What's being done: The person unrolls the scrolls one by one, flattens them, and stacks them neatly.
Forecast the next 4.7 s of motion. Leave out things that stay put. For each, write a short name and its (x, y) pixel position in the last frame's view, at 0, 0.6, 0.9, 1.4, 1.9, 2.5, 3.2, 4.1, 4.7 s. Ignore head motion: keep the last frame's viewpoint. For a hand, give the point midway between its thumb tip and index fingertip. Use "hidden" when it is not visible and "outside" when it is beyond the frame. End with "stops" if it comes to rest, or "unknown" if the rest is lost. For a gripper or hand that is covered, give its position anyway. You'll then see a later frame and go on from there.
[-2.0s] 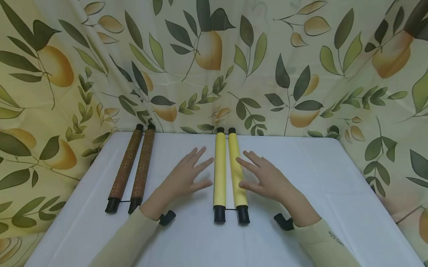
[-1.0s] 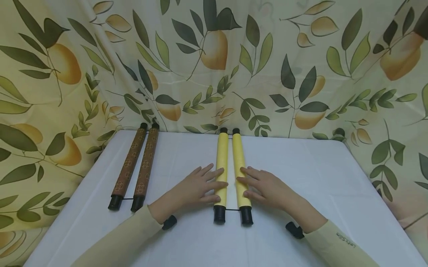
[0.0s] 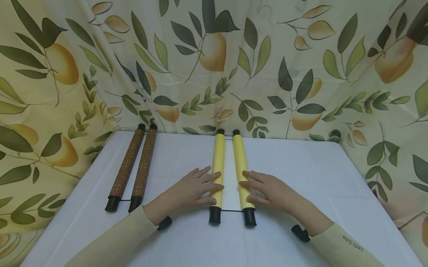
left hand: (228, 194) (224, 195) (223, 195) (223, 196) (221, 195) (217, 196) (217, 196) (216, 195) (213, 194)
right hand: (251, 192) (254, 192) (254, 193) (256, 194) (258, 194) (259, 194) (262, 194) (265, 193) (266, 193)

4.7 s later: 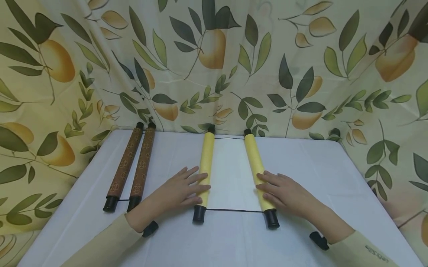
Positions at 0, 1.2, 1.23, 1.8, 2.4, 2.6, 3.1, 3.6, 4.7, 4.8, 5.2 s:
left hand: (213, 193) (208, 193) (209, 193) (207, 192) (205, 192) (204, 192) (204, 192) (202, 192) (198, 190) stops
right hand: (266, 192) (273, 193) (274, 193) (276, 193) (278, 194) (278, 194) (282, 193) (284, 193) (289, 192) stops

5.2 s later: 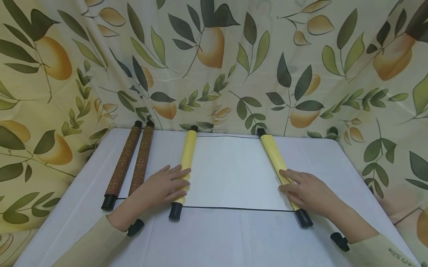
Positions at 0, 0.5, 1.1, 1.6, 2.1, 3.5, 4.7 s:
left hand: (195, 189) (194, 189) (192, 189) (191, 188) (189, 189) (185, 189) (176, 183)
right hand: (289, 191) (292, 191) (295, 192) (298, 195) (300, 194) (305, 195) (306, 195)

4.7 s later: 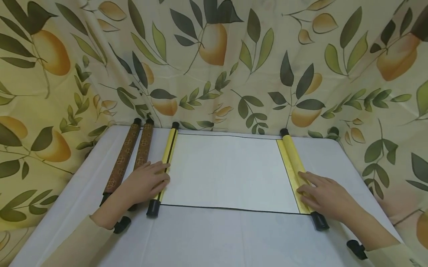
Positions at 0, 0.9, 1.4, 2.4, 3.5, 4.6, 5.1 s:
brown patterned scroll with black ends: (132, 160) (132, 160) (132, 160) (132, 160) (134, 162) (144, 159) (162, 156)
left hand: (176, 182) (165, 181) (168, 181) (124, 171) (133, 162) (146, 158) (165, 153)
right hand: (307, 195) (309, 193) (311, 194) (218, 180) (144, 160) (152, 154) (171, 153)

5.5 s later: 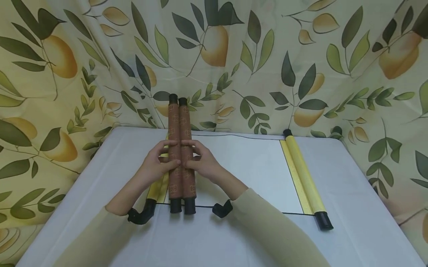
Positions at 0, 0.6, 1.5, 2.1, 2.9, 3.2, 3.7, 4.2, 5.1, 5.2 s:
brown patterned scroll with black ends: (181, 154) (202, 156) (227, 149) (227, 152) (229, 152) stops
left hand: (187, 151) (208, 154) (232, 149) (229, 149) (228, 148) (227, 147) (226, 146) (225, 145) (221, 143) (221, 143)
right hand: (191, 152) (213, 155) (237, 149) (238, 147) (242, 147) (244, 147) (246, 147) stops

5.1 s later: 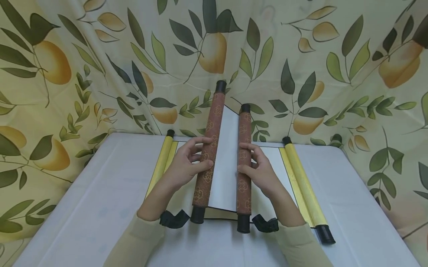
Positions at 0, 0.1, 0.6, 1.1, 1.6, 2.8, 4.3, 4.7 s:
left hand: (219, 152) (219, 152) (217, 151) (215, 151) (213, 149) (209, 146) (205, 146) (204, 146)

